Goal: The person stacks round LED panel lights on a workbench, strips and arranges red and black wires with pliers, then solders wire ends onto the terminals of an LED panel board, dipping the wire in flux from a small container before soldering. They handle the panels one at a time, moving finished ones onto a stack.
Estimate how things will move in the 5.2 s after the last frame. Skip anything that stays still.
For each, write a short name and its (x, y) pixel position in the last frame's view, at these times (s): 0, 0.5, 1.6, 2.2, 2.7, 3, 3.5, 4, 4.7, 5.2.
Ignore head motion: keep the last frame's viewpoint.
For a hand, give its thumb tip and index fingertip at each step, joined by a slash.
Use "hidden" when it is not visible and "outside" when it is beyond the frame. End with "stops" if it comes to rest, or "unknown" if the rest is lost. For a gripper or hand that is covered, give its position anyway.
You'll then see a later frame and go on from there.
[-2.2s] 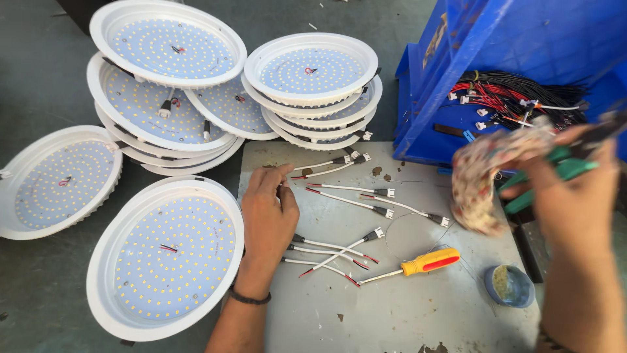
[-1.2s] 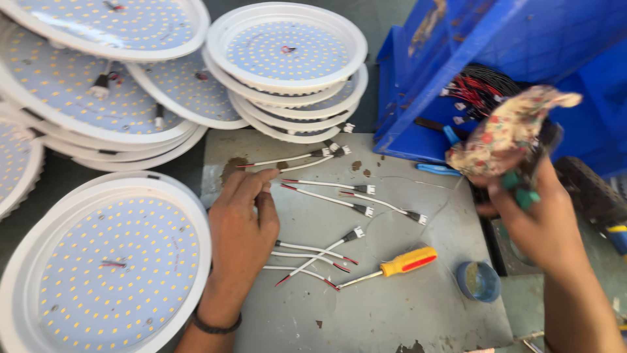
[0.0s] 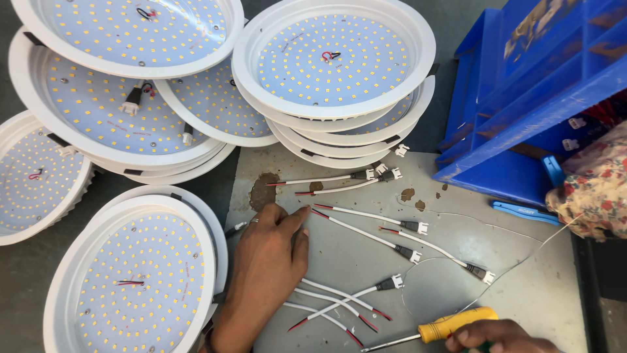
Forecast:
green-handled wire stripper pliers: (482, 347) (476, 344) (512, 342) (463, 289) (455, 287) (442, 301) (446, 295) (433, 291) (523, 314) outside
white connector wire with red tip: (367, 234) (367, 240) (376, 243) (402, 289) (394, 282) (379, 287) (382, 287) (365, 289) stops
white connector wire with red tip: (321, 179) (321, 179) (321, 179) (321, 179) (321, 179) (321, 179) (321, 179) (321, 179) (311, 180) (324, 295)
left hand: (304, 235)/(306, 209) (310, 232)/(310, 224) (323, 220)/(321, 220) (356, 234)/(366, 241) (372, 225)/(374, 221) (369, 222)/(373, 222) (358, 232)/(359, 234) (312, 182)/(305, 162) (265, 126)/(258, 131) (336, 262)/(346, 248)
right hand: (499, 349)/(488, 340) (493, 343)/(483, 334) (459, 317)/(477, 313) (435, 295)/(433, 281) (430, 295)/(425, 276) (421, 308)/(415, 289) (426, 306)/(422, 286) (414, 306)/(410, 284) (494, 313)/(489, 283) outside/(533, 346)

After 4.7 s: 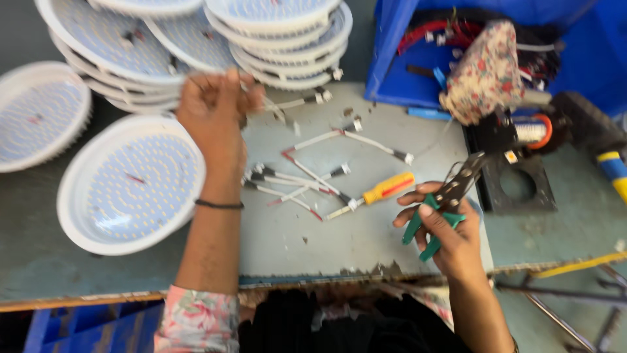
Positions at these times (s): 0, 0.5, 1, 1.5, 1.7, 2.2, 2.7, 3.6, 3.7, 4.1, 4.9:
green-handled wire stripper pliers: (444, 204) (473, 243) (460, 253) (403, 278) (390, 281) (396, 287) (398, 291) (396, 289) (393, 291) (392, 291) (398, 296)
white connector wire with red tip: (271, 106) (285, 151) (330, 223) (350, 251) (354, 258) (359, 262) (365, 267) (365, 269) (365, 268) (358, 262) (360, 263)
left hand: (231, 73)/(226, 82) (293, 146)/(299, 136) (344, 220)/(344, 216) (370, 252)/(367, 253) (381, 257)/(379, 258) (384, 260)/(383, 258) (390, 265)/(385, 260) (391, 266)/(389, 259) (391, 263)/(391, 260) (385, 257)/(390, 253) (381, 255)/(379, 242)
right hand: (424, 208)/(420, 188) (453, 257)/(451, 222) (439, 281)/(427, 229) (400, 311)/(384, 263) (390, 320)/(375, 266) (387, 325)/(381, 265) (386, 323)/(384, 262) (385, 318)/(373, 276) (383, 319)/(371, 283) (385, 328)/(373, 292) (390, 335)/(378, 289)

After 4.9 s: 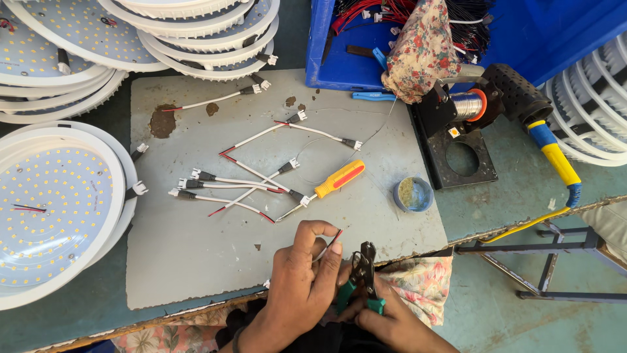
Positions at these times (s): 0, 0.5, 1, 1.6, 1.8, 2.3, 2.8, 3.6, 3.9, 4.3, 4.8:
green-handled wire stripper pliers: (363, 279) (358, 274) (362, 279) (362, 279) (360, 279) (352, 281) (368, 275) (379, 267) (431, 251) (457, 106) (385, 27)
white connector wire with red tip: (319, 256) (319, 254) (319, 258) (320, 259) (320, 259) (315, 257) (300, 255) (233, 208) (233, 206) (225, 207) (225, 214)
left hand: (339, 245)/(336, 232) (343, 249)/(340, 242) (347, 255)/(342, 250) (348, 256)/(345, 253) (348, 254)/(347, 252) (338, 250)/(344, 255) (341, 245)/(342, 244) (306, 200)/(310, 190) (301, 201)/(309, 188) (312, 198)/(316, 182) (320, 197)/(316, 176)
right hand: (360, 319)/(344, 276) (358, 315)/(342, 263) (361, 313)/(342, 256) (360, 309)/(342, 276) (357, 309)/(341, 284) (349, 317)/(335, 289) (371, 317)/(352, 274) (382, 313)/(350, 267) (424, 280)/(401, 236) (427, 112)/(424, 91) (349, 52)/(383, 16)

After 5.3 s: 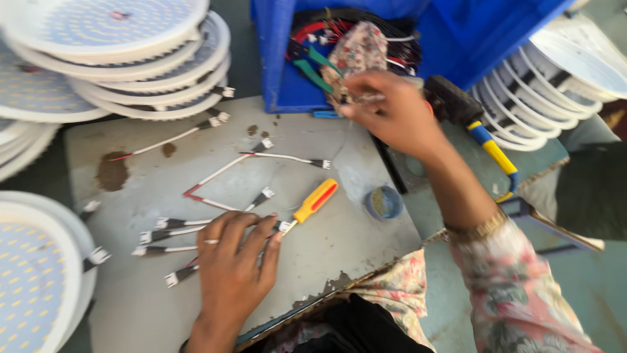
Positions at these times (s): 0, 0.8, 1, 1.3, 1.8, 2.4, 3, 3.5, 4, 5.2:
round white LED panel light: (15, 279) (15, 279) (15, 279) outside outside outside (238, 250) (249, 244) (252, 265) (258, 252)
yellow and red screwdriver: (312, 204) (312, 204) (312, 204) (312, 204) (312, 204) (305, 196) (302, 161) stops
white connector wire with red tip: (250, 206) (250, 206) (250, 206) (250, 206) (250, 206) (231, 211) hidden hidden hidden hidden
left hand: (277, 236)/(273, 218) (117, 308)/(98, 308) (143, 308)/(131, 302) (94, 310)/(45, 300) outside outside (249, 337)/(249, 326) (237, 279)/(231, 256) (240, 277)/(244, 253) (248, 253)/(255, 251)

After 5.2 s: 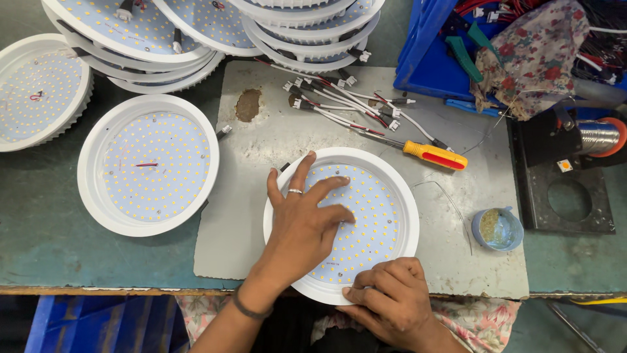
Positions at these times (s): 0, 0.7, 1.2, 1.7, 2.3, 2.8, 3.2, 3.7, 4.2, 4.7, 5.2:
round white LED panel light: (341, 225) (336, 227) (319, 230) (345, 225) (361, 225) (362, 227) (362, 227) (358, 228) (354, 229) stops
small blue flux container: (497, 228) (497, 228) (497, 228) (423, 241) (391, 224) (384, 228) (383, 229) (393, 230) (499, 205) (499, 219) (499, 219)
left hand: (336, 221)/(344, 223) (341, 230)/(341, 227) (329, 239)/(322, 234) (345, 230)/(344, 229) (366, 229)/(359, 228) (366, 231)/(360, 231) (366, 230)/(359, 230) (360, 226)/(352, 226) (346, 230)/(342, 233) (347, 230)/(342, 234) (345, 225)/(341, 228)
right hand: (340, 306)/(352, 294) (360, 306)/(369, 299) (471, 257)/(545, 221) (415, 267)/(462, 215) (397, 248)/(430, 202) (397, 250)/(418, 208) (395, 252)/(422, 209) (403, 256)/(447, 208) (487, 226)/(581, 184) (611, 233)/outside outside

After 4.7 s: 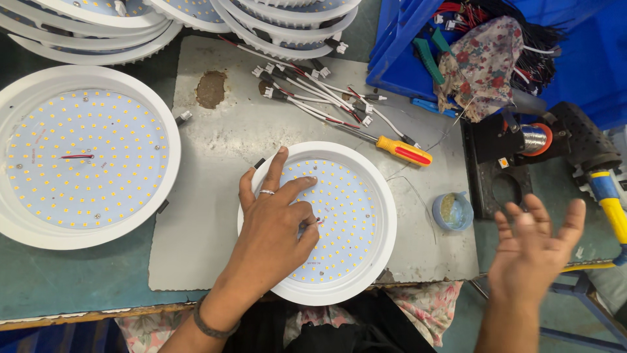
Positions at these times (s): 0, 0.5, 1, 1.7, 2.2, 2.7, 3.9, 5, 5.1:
round white LED panel light: (316, 223) (315, 220) (319, 219) (326, 218) (326, 217) (326, 218) (320, 216) (338, 198) (338, 195)
yellow and blue soldering iron: (606, 191) (605, 187) (551, 208) (426, 257) (426, 256) (428, 255) (477, 248) (411, 211) (401, 207)
left hand: (312, 225)/(306, 229) (310, 220)/(306, 223) (315, 220)/(309, 226) (320, 219)/(315, 224) (320, 218)/(316, 221) (320, 217)/(316, 222) (304, 271)/(301, 232) (343, 159)/(340, 148) (344, 192)/(336, 180)
right hand: (525, 218)/(572, 205) (619, 205)/(601, 206) outside/(625, 271) (446, 251)/(447, 238) (445, 248)/(445, 237) (446, 248)/(446, 236) (498, 246)/(488, 232) (407, 206)/(419, 175) (398, 204)/(409, 173)

